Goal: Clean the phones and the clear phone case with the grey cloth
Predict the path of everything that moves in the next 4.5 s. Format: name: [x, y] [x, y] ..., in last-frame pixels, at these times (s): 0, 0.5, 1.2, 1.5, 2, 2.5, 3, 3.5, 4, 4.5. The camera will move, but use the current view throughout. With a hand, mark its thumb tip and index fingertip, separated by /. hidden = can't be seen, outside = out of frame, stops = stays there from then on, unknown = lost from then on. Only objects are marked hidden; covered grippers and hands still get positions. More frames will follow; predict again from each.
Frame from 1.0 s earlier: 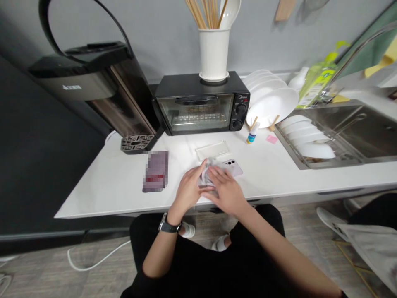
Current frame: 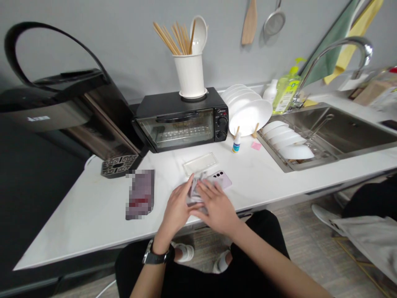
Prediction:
lilac smartphone: [216, 182] [211, 183] [213, 184] [211, 187] [209, 188] [208, 190] [208, 185] [201, 185] [205, 180] [211, 178]
grey cleaning cloth: [198, 189] [206, 183] [197, 197] [223, 182] [219, 184] [218, 183] [219, 184] [211, 181] [205, 185] [201, 187]
right hand: [192, 212]/[198, 186] [196, 198]/[202, 178] [188, 226]/[191, 196] [211, 203]/[215, 176] [213, 203]/[215, 182] [210, 199]/[211, 183] [209, 206]/[213, 180] [202, 207]/[204, 181] [200, 208]/[203, 183] [199, 209]/[200, 183]

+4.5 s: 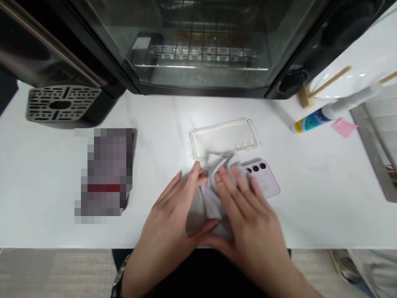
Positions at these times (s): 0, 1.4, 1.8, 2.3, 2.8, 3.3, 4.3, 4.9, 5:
lilac smartphone: [245, 183] [242, 180] [244, 179] [238, 178] [235, 190] [230, 190] [226, 193] [242, 179] [243, 179]
grey cleaning cloth: [217, 189] [210, 195] [215, 187] [210, 197] [264, 179] [251, 183] [248, 194] [223, 205] [235, 203]
left hand: [215, 216]/[198, 164] [209, 210]/[202, 163] [208, 209]/[206, 165] [209, 207]/[206, 163] [211, 208]/[205, 163] [211, 208]/[205, 162] [210, 207]/[206, 162] [211, 205]/[209, 166] [213, 205]/[211, 170]
right hand: [208, 232]/[219, 183] [212, 237]/[211, 198] [208, 248]/[212, 194] [207, 261]/[212, 195] [224, 218]/[243, 170] [208, 225]/[228, 175] [214, 228]/[235, 177] [217, 249]/[226, 204] [235, 234]/[226, 205]

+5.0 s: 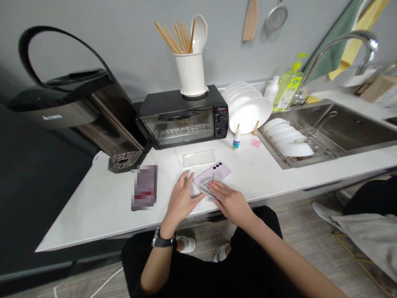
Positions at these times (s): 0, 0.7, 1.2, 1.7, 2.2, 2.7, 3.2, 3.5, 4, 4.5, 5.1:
lilac smartphone: [212, 175] [210, 173] [210, 177] [213, 177] [208, 178] [211, 176] [209, 177] [210, 177] [211, 175] [198, 178] [207, 180]
grey cleaning cloth: [208, 185] [201, 178] [212, 175] [197, 187] [213, 175] [197, 184] [222, 171] [222, 171] [191, 187] [207, 179] [209, 164]
left hand: [200, 193]/[195, 174] [201, 187]/[204, 183] [200, 188]/[205, 188] [199, 188]/[202, 192] [200, 187]/[205, 184] [200, 188]/[205, 188] [201, 187]/[205, 185] [201, 187]/[205, 184] [197, 189]/[203, 187] [196, 178]/[195, 174] [209, 181]/[206, 168]
right hand: [212, 202]/[205, 188] [203, 192]/[196, 177] [205, 194]/[210, 169] [198, 211]/[197, 180] [205, 193]/[212, 167] [200, 196]/[203, 172] [204, 191]/[211, 165] [206, 190]/[212, 165] [195, 210]/[194, 180] [207, 179]/[202, 176] [211, 163]/[209, 165]

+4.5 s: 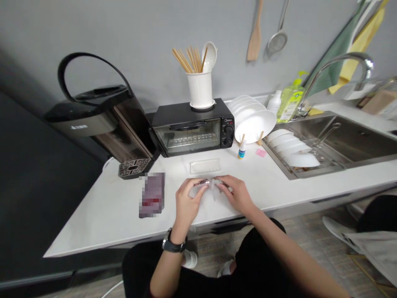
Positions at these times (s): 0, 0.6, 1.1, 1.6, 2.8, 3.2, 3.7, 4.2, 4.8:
lilac smartphone: [207, 185] [215, 187] [213, 197] [212, 193] [214, 192] [214, 196] stops
grey cleaning cloth: [215, 186] [218, 171] [218, 176] [222, 178] [223, 179] [223, 182] [220, 180] stops
left hand: [205, 185]/[204, 181] [217, 188]/[214, 176] [218, 194]/[209, 189] stops
right hand: [215, 186]/[211, 183] [220, 171]/[217, 173] [218, 171]/[224, 181] [220, 177]/[224, 185] [219, 177]/[219, 183] [219, 177]/[217, 183] [219, 181]/[216, 181] [217, 178]/[220, 185] [215, 180]/[218, 184]

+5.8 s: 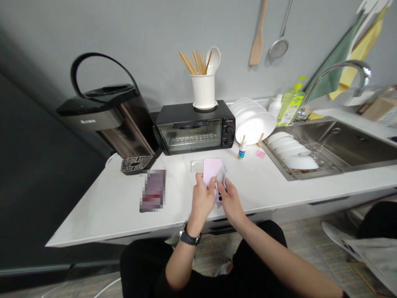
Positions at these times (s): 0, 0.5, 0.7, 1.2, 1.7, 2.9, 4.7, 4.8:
lilac smartphone: [213, 178] [219, 171] [219, 175] [218, 180] [216, 187] [215, 185] stops
grey cleaning cloth: [221, 180] [229, 177] [241, 171] [202, 188] [222, 183] [212, 187] [206, 189] [200, 194]
left hand: [216, 181]/[211, 181] [216, 180]/[213, 180] [214, 183]/[214, 183] [212, 195]/[213, 196] [210, 195]/[213, 198] [207, 194]/[212, 195] [207, 193]/[211, 193] unknown
right hand: [220, 175]/[218, 176] [227, 172]/[223, 174] [239, 167]/[234, 169] [210, 193]/[203, 184] [216, 184]/[213, 178] [212, 186]/[210, 182] [211, 185]/[206, 181] [203, 197]/[198, 184]

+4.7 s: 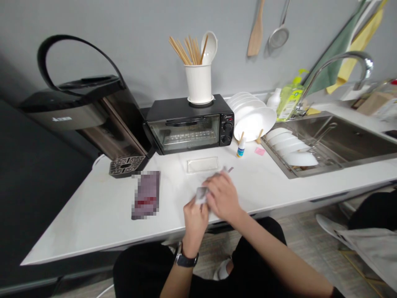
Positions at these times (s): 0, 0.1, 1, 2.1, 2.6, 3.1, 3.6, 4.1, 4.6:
lilac smartphone: [214, 184] [214, 183] [216, 175] [215, 193] [209, 194] [213, 187] [212, 176] [218, 184] [214, 178]
grey cleaning cloth: [205, 191] [199, 197] [227, 176] [230, 181] [222, 179] [227, 173] [218, 190] [231, 169] [223, 194]
right hand: [211, 188]/[205, 182] [203, 201]/[197, 186] [227, 173]/[223, 171] [225, 176]/[227, 187] [221, 179]/[218, 180] [224, 170]/[220, 178] [218, 178]/[215, 182] [226, 173]/[223, 174] [221, 180]/[220, 186]

